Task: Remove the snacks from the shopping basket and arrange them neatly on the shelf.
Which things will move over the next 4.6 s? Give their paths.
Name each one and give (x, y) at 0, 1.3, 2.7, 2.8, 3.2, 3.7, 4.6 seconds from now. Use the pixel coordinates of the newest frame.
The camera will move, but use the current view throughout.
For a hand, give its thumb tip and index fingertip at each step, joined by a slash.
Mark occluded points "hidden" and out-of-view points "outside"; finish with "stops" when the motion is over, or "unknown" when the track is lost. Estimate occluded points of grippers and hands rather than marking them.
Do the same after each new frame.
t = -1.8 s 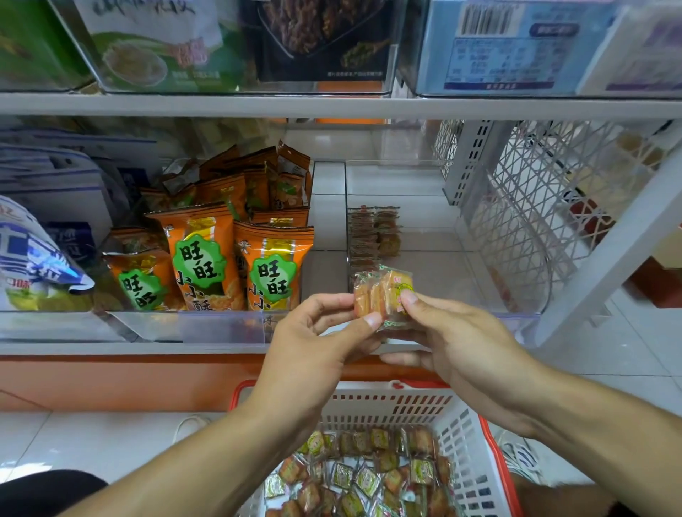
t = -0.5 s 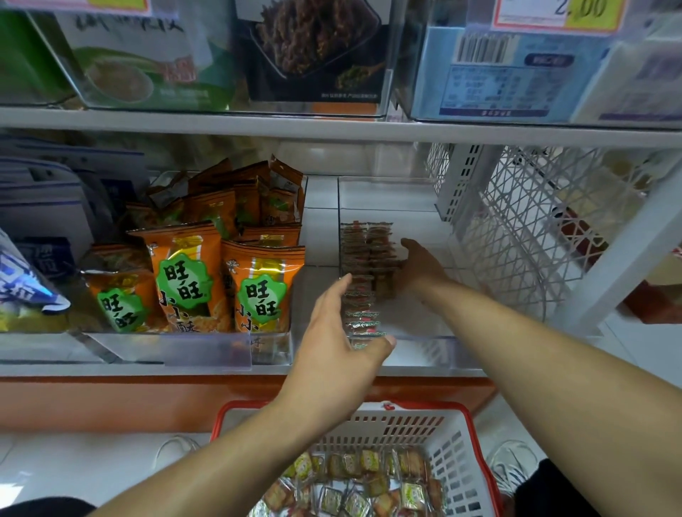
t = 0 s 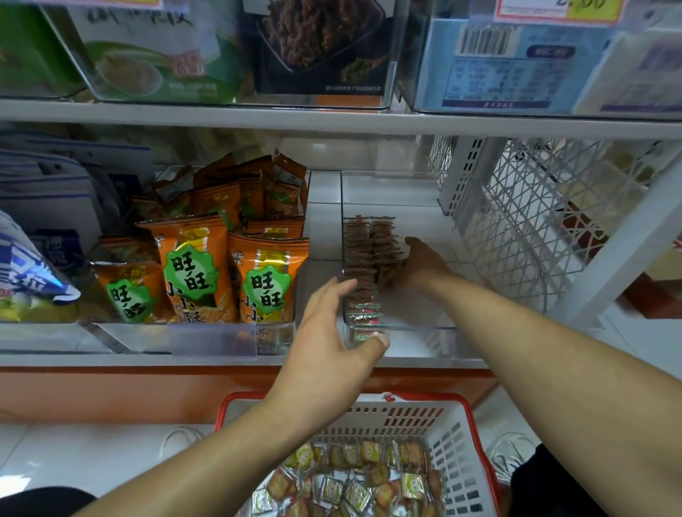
bunch of wrapped biscuit packets: hidden outside (364, 454) (364, 423) (385, 356) (438, 338) (384, 391)
small stack of wrapped biscuit packets: hidden hidden (325, 475) (344, 472) (364, 412) (354, 352) (358, 432)
left hand: (386, 333)/(361, 272) outside (337, 453)/(351, 468) (361, 430)/(377, 450) (363, 360)/(394, 367) (368, 368)/(367, 366) (362, 429)/(378, 423)
right hand: (383, 275)/(409, 237) outside (367, 486)/(353, 446) (365, 459)/(350, 409) (378, 374)/(361, 342) (436, 306)/(407, 302) (386, 436)/(361, 361)

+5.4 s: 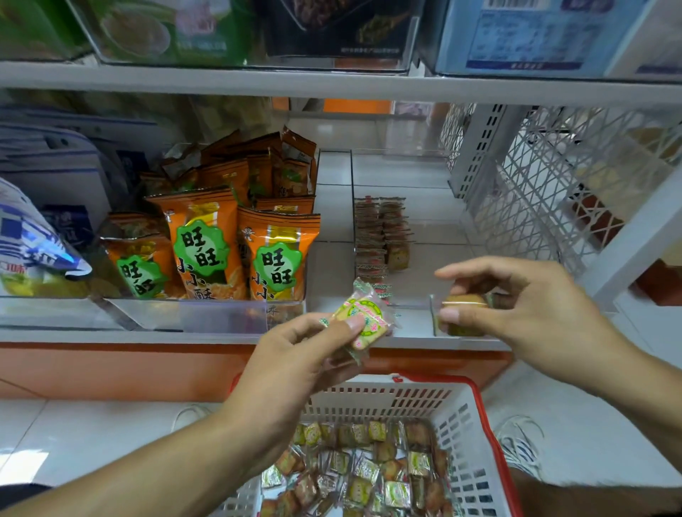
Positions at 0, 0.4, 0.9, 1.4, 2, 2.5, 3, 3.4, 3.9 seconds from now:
bunch of wrapped biscuit packets: (462, 314) (409, 347) (409, 362) (422, 326) (412, 335) (434, 261) (405, 276) (403, 274) (400, 261)
small stack of wrapped biscuit packets: (359, 318) (358, 327) (362, 338) (365, 329) (345, 327) (359, 317) (380, 325) (374, 320) (367, 309)
left hand: (362, 323)/(362, 331) (374, 335)/(363, 330) (384, 350)/(368, 344) (373, 319)/(382, 325) (384, 328)/(372, 317) (377, 318)/(340, 252) (395, 320)/(362, 267) (391, 314)/(353, 260) (391, 335)/(344, 252)
right hand: (447, 319)/(435, 271) (403, 335)/(400, 305) (406, 376)/(384, 293) (427, 356)/(392, 300) (412, 361)/(382, 311) (419, 284)/(433, 246) (406, 283)/(424, 221) (403, 276)/(414, 227) (386, 316)/(370, 284)

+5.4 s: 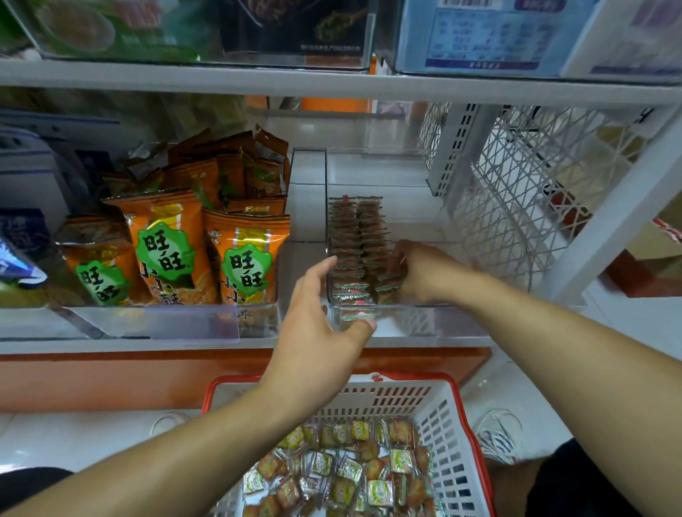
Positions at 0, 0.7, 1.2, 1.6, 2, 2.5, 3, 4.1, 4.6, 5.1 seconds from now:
yellow-label biscuit packets: hidden hidden hidden hidden outside outside (341, 429) (386, 372) (427, 262) (388, 300)
yellow-label biscuit packet: hidden hidden hidden hidden hidden hidden (327, 453) (344, 418) (342, 351) (327, 319)
stack of yellow-label biscuit packets: hidden hidden hidden hidden hidden hidden (329, 470) (357, 431) (341, 377) (332, 345)
left hand: (371, 315)/(334, 250) (368, 329)/(339, 262) (341, 403)/(338, 397) outside outside outside (325, 444)/(340, 447) (348, 402)/(363, 397) (341, 337)/(344, 326) (319, 305)/(321, 296)
right hand: (380, 294)/(390, 274) (366, 293)/(380, 268) (355, 377)/(369, 369) outside outside outside (353, 476)/(336, 407) (381, 376)/(357, 339) (411, 282)/(409, 250) (404, 293)/(391, 285)

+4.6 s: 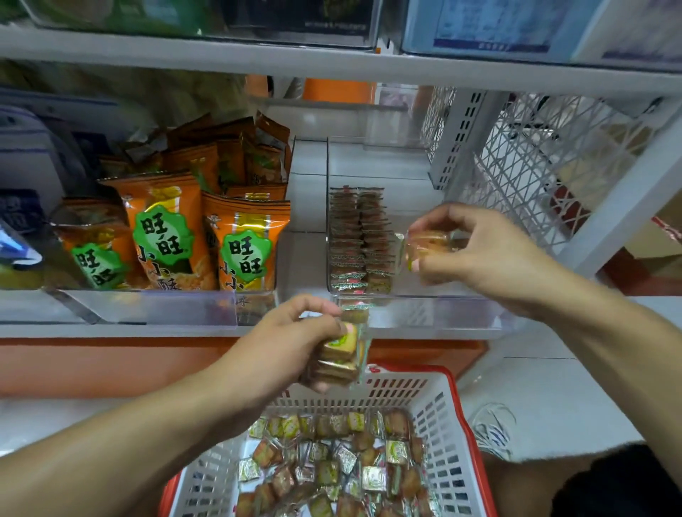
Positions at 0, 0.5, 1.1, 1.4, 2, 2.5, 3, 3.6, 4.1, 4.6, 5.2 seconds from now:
yellow-label biscuit packets: (428, 250) (388, 290) (384, 287) (383, 285) stops
yellow-label biscuit packet: (341, 339) (327, 307) (334, 291) (367, 255) (388, 290) (390, 308) (388, 309) (384, 313) stops
stack of yellow-label biscuit packets: (339, 365) (331, 333) (332, 328) (341, 314) (337, 314) (344, 320) (348, 320) (334, 304) (350, 289) (404, 224) (396, 206)
left hand: (340, 325)/(344, 314) (318, 293)/(320, 285) (332, 277)/(337, 286) (351, 315)/(343, 293) (341, 312)/(320, 271) (348, 317)/(322, 270) (354, 320)/(333, 270) (346, 319)/(313, 264) (365, 313)/(331, 245) (383, 282)/(367, 230) (386, 276)/(360, 215)
right hand: (412, 271)/(411, 238) (404, 284)/(391, 276) (326, 304)/(336, 285) (366, 269)/(366, 255) (392, 289)/(395, 279) (392, 295)/(408, 289) (388, 303)/(410, 307) (369, 253)/(392, 257) (363, 308)/(340, 276) (395, 227)/(401, 212) (391, 206)/(408, 191)

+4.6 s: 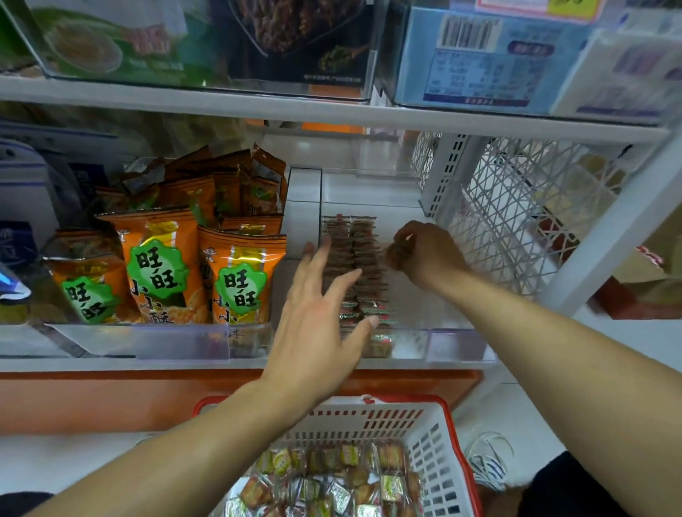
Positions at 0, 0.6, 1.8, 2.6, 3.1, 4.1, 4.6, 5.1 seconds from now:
stack of yellow-label biscuit packets: (397, 254) (388, 234) stops
handful of wrapped biscuit packets: hidden hidden hidden outside (322, 502) (390, 347) (384, 353) (397, 381)
small bunch of wrapped biscuit packets: hidden hidden outside outside (294, 497) (298, 329) (352, 406) (354, 427)
left hand: (378, 314)/(362, 262) (381, 308)/(355, 247) outside/(273, 508) outside (305, 485)/(312, 470) (294, 317)/(309, 304) (381, 382)/(385, 370) (379, 434)/(371, 418)
right hand: (388, 256)/(394, 242) (384, 234)/(400, 219) outside/(330, 478) outside (317, 493)/(315, 471) (372, 336)/(384, 319) (351, 354)/(361, 339) (407, 429)/(358, 354)

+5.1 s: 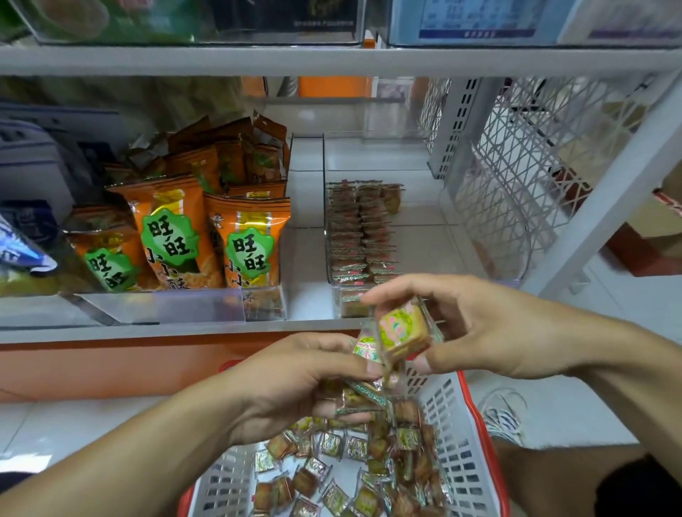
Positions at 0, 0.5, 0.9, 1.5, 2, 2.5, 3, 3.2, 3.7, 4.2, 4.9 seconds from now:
handful of wrapped biscuit packets: (403, 330) (405, 343) (387, 308) (384, 302) (379, 319) (397, 291) (388, 273) (410, 217) (415, 232) (397, 204) (397, 206)
small bunch of wrapped biscuit packets: (364, 375) (368, 385) (334, 326) (337, 331) (321, 312) (333, 318) (344, 313) (363, 292) (382, 280) (380, 282) (377, 286)
left hand: (387, 379)/(382, 369) (392, 385)/(396, 369) (375, 330)/(355, 304) (337, 297)/(358, 291) (328, 294)/(332, 277) (349, 301)/(347, 277) (352, 288)/(360, 271) (354, 263)/(349, 237) (378, 244)/(330, 204) (376, 251)/(323, 219) (373, 252)/(325, 219)
right hand: (413, 374)/(365, 306) (401, 380)/(366, 327) (377, 305)/(358, 308) (382, 310)/(366, 296) (384, 329)/(364, 309) (401, 303)/(375, 287) (387, 288)/(372, 251) (405, 237)/(422, 182) (406, 235)/(415, 230) (396, 219)/(399, 189) (389, 213)/(411, 177)

